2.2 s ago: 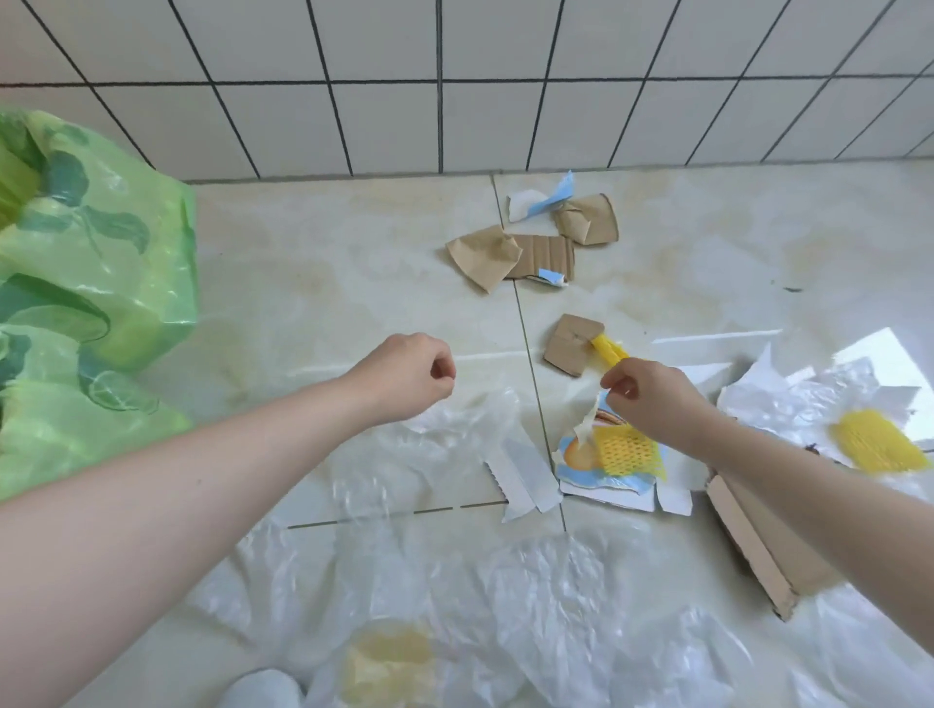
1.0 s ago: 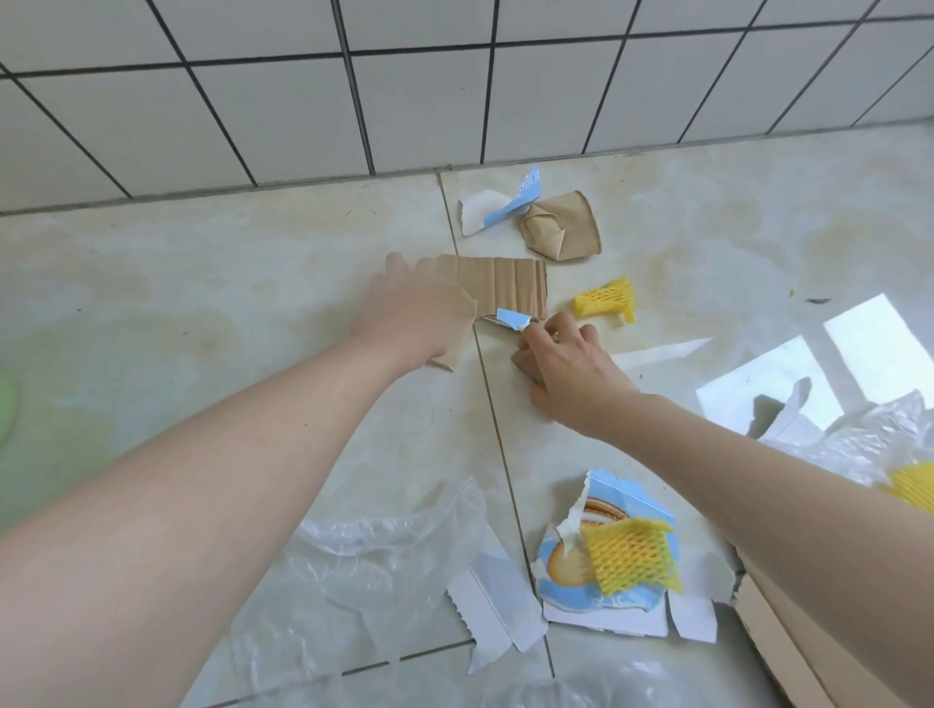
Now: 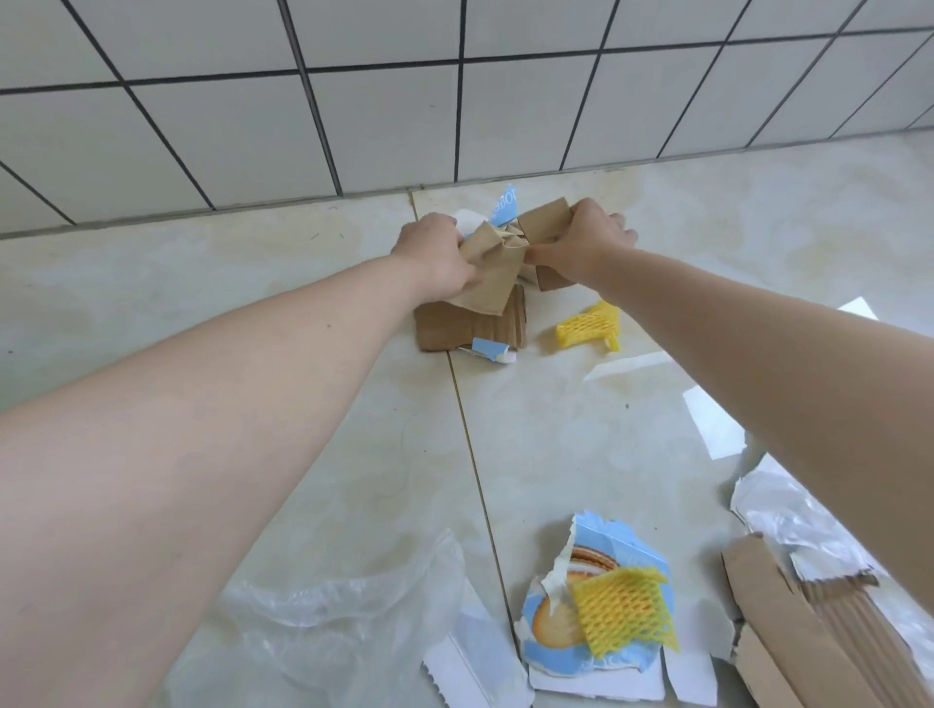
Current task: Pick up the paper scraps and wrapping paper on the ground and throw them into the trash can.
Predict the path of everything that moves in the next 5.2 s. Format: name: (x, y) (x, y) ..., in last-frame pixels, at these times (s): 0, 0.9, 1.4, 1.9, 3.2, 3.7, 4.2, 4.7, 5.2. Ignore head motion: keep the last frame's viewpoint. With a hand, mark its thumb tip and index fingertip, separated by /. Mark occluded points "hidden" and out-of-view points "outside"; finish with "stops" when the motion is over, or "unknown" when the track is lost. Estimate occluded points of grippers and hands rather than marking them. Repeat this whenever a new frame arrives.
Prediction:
crumpled tan paper: (489, 270) (484, 286) (444, 234) (456, 254) outside outside (517, 668) outside hidden
small brown cardboard square: (547, 234) (544, 272) (518, 308) (497, 325) (630, 556) (626, 585) (624, 594) (634, 587) outside
folded brown paper: (528, 251) (511, 253) (482, 332) (466, 354) (554, 590) (557, 599) (557, 587) (535, 579) outside
blue and white paper scrap: (493, 212) (451, 235) (450, 284) hidden hidden hidden hidden (401, 668) hidden
small corrugated cardboard strip: (467, 324) (467, 324) (467, 324) (539, 382) outside outside outside outside hidden
serrated white paper scrap: (474, 660) (474, 660) (474, 660) (474, 660) (474, 660) (474, 660) (475, 614) hidden hidden
left hand: (481, 269)/(467, 264) (476, 293)/(466, 295) (451, 243)/(426, 248) (452, 263)/(427, 257) outside outside (494, 702)/(477, 663) outside unknown
right hand: (516, 245)/(570, 221) (510, 301)/(539, 284) (504, 345)/(535, 319) (491, 370)/(513, 339) (623, 683)/(637, 640) (613, 698)/(628, 666) (606, 696)/(624, 669) outside/(587, 661) outside

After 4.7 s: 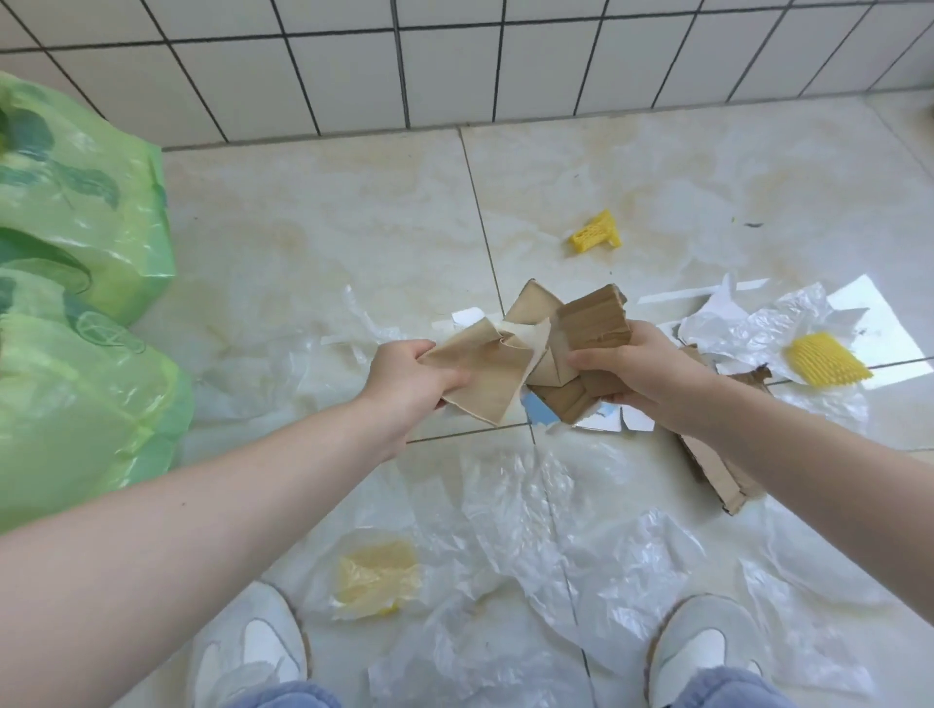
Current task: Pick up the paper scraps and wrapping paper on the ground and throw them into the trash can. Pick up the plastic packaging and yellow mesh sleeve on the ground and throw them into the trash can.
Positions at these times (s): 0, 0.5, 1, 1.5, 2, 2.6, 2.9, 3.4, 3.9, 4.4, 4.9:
crumpled tan paper: (489, 368) (127, 375) outside outside outside outside outside outside hidden hidden hidden
small brown cardboard square: (595, 324) (355, 289) outside outside outside outside outside outside hidden hidden hidden
folded brown paper: (537, 314) (289, 299) outside outside outside outside outside outside hidden hidden hidden
blue and white paper scrap: (464, 320) (77, 306) outside hidden hidden hidden outside outside hidden hidden hidden
small corrugated cardboard strip: (566, 399) (325, 390) outside hidden hidden hidden hidden hidden hidden hidden hidden
yellow mesh sleeve: (594, 375) (594, 375) (594, 375) (594, 375) (594, 375) (594, 375) (594, 375) (594, 375) (594, 375) (594, 374) (592, 448)
left hand: (471, 377)/(464, 365) (150, 385)/(123, 369) outside outside outside outside outside (152, 373)/(176, 356) (461, 450)/(467, 448) (525, 380)/(523, 358) (549, 372)/(548, 355)
right hand: (570, 362)/(563, 346) (341, 340)/(319, 322) outside outside outside outside outside (293, 347)/(275, 342) (586, 433)/(573, 431) (606, 384)/(605, 346) (607, 381)/(614, 357)

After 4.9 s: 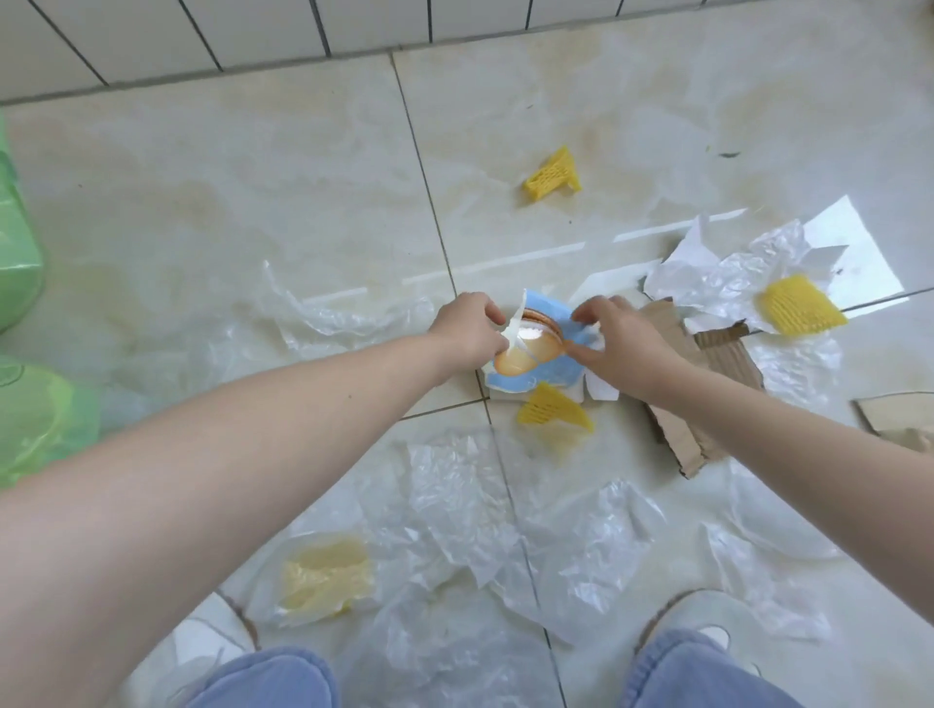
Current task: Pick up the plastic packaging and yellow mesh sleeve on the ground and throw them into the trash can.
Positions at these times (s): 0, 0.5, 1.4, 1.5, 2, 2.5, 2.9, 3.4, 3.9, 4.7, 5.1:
blue card with biscuit picture: (531, 343) (446, 320) (518, 420) (554, 424) (670, 321) (682, 346) (650, 326) (603, 348) (646, 262) (740, 241) (716, 265)
white carton panel: (595, 382) (516, 365) (668, 366) (705, 369) (698, 424) (739, 430) (713, 392) (731, 375) (871, 408) (884, 434) (864, 427)
long folded brown cardboard: (679, 401) (679, 401) (679, 401) (679, 401) (679, 401) (751, 440) (717, 418) (703, 403) (744, 298) (845, 277) (802, 295)
torn corrugated cardboard piece: (730, 358) (730, 358) (730, 358) (730, 358) (730, 358) (760, 355) (747, 333) (764, 365) (781, 396) (812, 430) (792, 419)
curved brown paper scrap: (899, 419) (899, 419) (899, 419) (899, 419) (899, 419) (899, 419) (899, 419) (899, 419) hidden hidden outside
torn white paper scrap: (683, 269) (683, 269) (683, 269) (683, 269) (683, 269) (683, 269) (683, 269) (683, 269) (683, 269) (692, 361) (664, 377)
left hand: (503, 342)/(501, 322) (415, 316)/(414, 314) (520, 402)/(502, 399) (550, 405)/(536, 397) (658, 312)/(655, 318) (682, 353)/(671, 345) (652, 335)/(643, 328) (598, 363)/(594, 346) (643, 279)/(628, 262) (740, 252)/(718, 251) (711, 270)/(699, 263)
right hand: (566, 348)/(574, 320) (525, 391)/(530, 319) (684, 343)/(682, 347) (723, 351)/(721, 357) (723, 418)/(717, 420) (741, 404)/(745, 402) (717, 376)/(723, 373) (747, 370)/(749, 359) (889, 392)/(901, 387) (917, 402)/(897, 420) (889, 395)/(887, 405)

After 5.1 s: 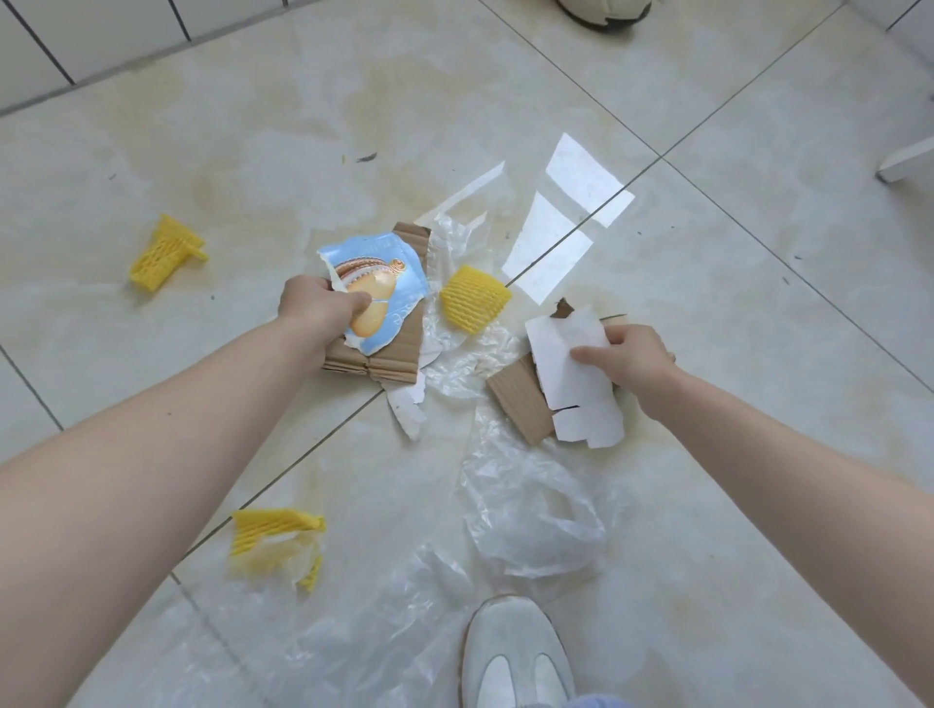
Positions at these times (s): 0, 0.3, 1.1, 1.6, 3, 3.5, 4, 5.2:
blue card with biscuit picture: (374, 289) (342, 296) (112, 440) (31, 502) outside outside outside outside
white carton panel: (574, 377) (580, 324) (388, 451) (319, 521) outside outside outside outside
long folded brown cardboard: (387, 328) (353, 335) (109, 507) (4, 582) outside outside outside hidden
torn corrugated cardboard piece: (522, 394) (514, 339) (324, 491) (246, 589) outside outside outside outside
curved brown paper scrap: (620, 324) (628, 278) hidden hidden hidden hidden hidden hidden
torn white paper scrap: (406, 406) (410, 405) hidden hidden (199, 691) hidden hidden outside
left hand: (371, 296)/(361, 291) (339, 307)/(330, 304) (107, 455)/(115, 434) (20, 518)/(38, 492) outside outside outside outside
right hand: (571, 344)/(578, 350) (587, 293)/(587, 291) (383, 428)/(389, 423) (306, 495)/(308, 492) outside (189, 691)/(214, 661) outside outside

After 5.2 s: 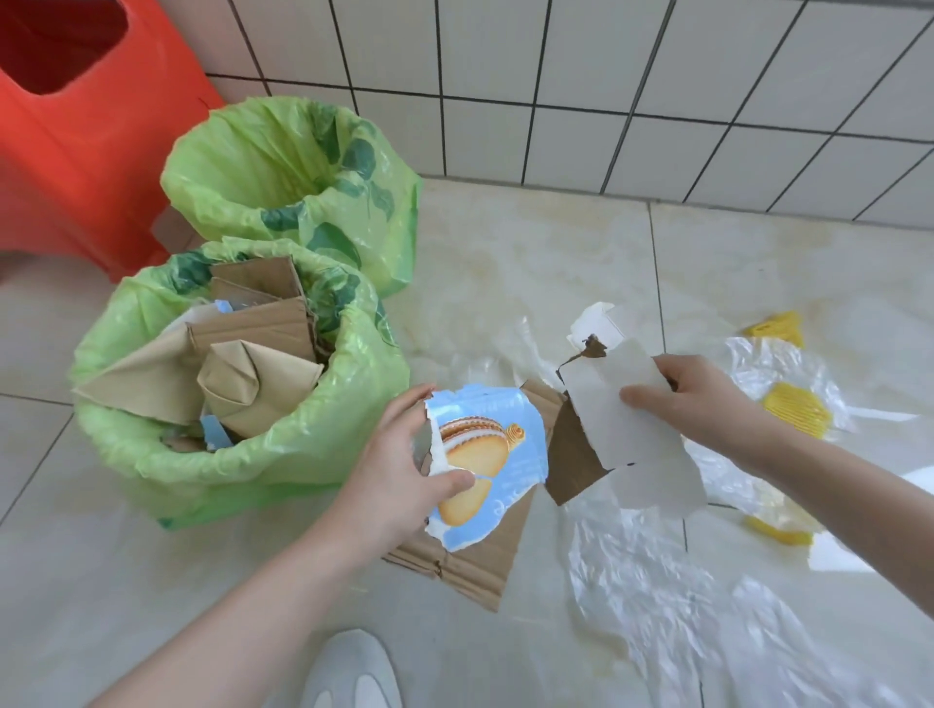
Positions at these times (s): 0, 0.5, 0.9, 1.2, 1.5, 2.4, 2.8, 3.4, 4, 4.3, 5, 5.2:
blue card with biscuit picture: (482, 460) (505, 502) (590, 595) (559, 593) (525, 591) (426, 424) (169, 289) outside (35, 319) (16, 305) (112, 339) (86, 335)
white carton panel: (630, 423) (752, 497) (585, 500) (585, 514) (612, 484) (629, 392) (469, 326) (255, 311) (255, 343) (256, 333) (267, 375) (258, 377)
long folded brown cardboard: (482, 543) (487, 584) (466, 640) (474, 632) (482, 623) (426, 519) (268, 412) outside (4, 216) outside (80, 271) (45, 273)
torn corrugated cardboard piece: (574, 453) (703, 569) (521, 586) (513, 580) (538, 520) (542, 410) (347, 309) (142, 299) (169, 328) (166, 325) (200, 354) (192, 375)
torn white paper scrap: (594, 326) (636, 406) (501, 400) (502, 424) (529, 391) (612, 284) (434, 200) (244, 173) (232, 223) (238, 229) (252, 286) (256, 280)
left hand: (469, 476)/(459, 402) (497, 525)/(472, 443) (501, 529)/(512, 526) unknown
right hand: (627, 390)/(630, 399) (722, 470)/(705, 470) (569, 481)/(556, 478) (564, 484)/(563, 494) (590, 463)/(575, 467) (627, 361)/(619, 367) (470, 290)/(462, 300) (255, 282)/(282, 186) (214, 303)/(250, 248) (267, 296)/(265, 251) (263, 335)/(291, 270) (277, 318)/(303, 288)

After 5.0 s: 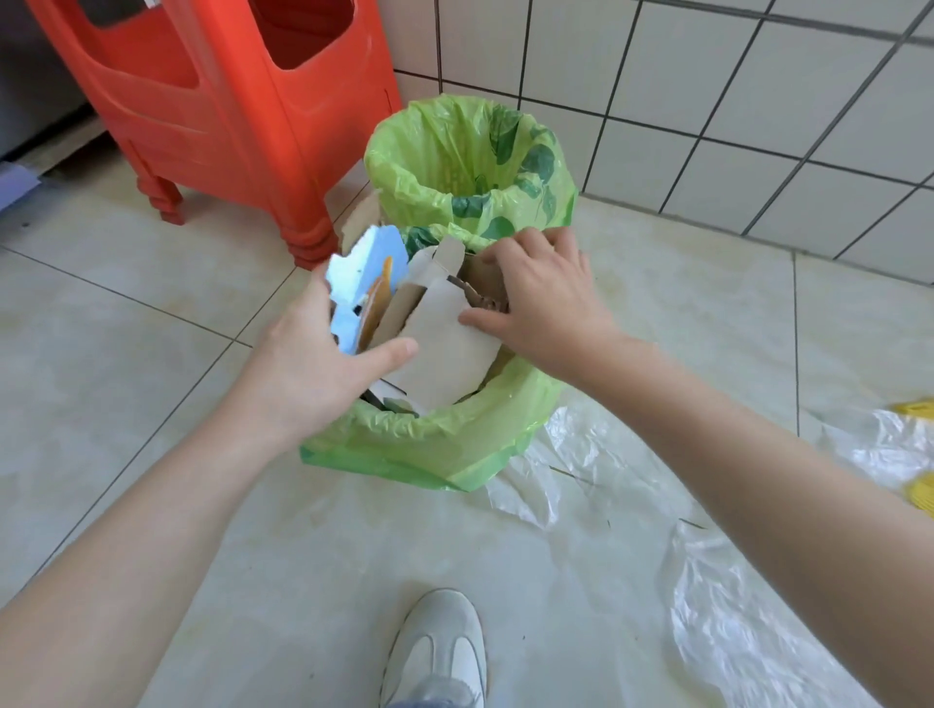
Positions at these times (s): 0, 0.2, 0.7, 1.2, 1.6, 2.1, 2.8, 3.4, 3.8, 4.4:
blue card with biscuit picture: (365, 285) (359, 277) (382, 305) (380, 321) (380, 321) hidden hidden hidden hidden hidden
long folded brown cardboard: (359, 222) (344, 218) (367, 288) (372, 288) (372, 288) hidden hidden hidden hidden hidden
torn corrugated cardboard piece: (397, 314) (387, 331) (387, 331) (387, 331) (387, 331) hidden hidden hidden hidden hidden
small clear plastic wrapper: (522, 491) (522, 491) (522, 491) (522, 491) (522, 491) (522, 491) (621, 517) (621, 519) (633, 535) (602, 475)
crinkled clear plastic sheet: (741, 620) (741, 620) (741, 620) (741, 620) (741, 620) (722, 604) (808, 613) (765, 599) (751, 612) (745, 587)
left hand: (421, 339)/(376, 282) (369, 273)/(344, 221) (395, 324)/(377, 289) (603, 396)/(625, 352) (552, 537)/(578, 480) (538, 538)/(564, 533) (648, 513)/(641, 516) (616, 529)/(604, 523) (615, 533)/(618, 522) (595, 484)/(612, 443)
right hand: (459, 308)/(489, 254) (481, 295)/(499, 273) (497, 315)/(497, 318) (653, 403)/(639, 387) (770, 623)/(762, 593) (743, 686)/(730, 602) (845, 610)/(851, 621) (775, 576)/(763, 523) (757, 562)/(751, 533) (759, 577)/(760, 553)

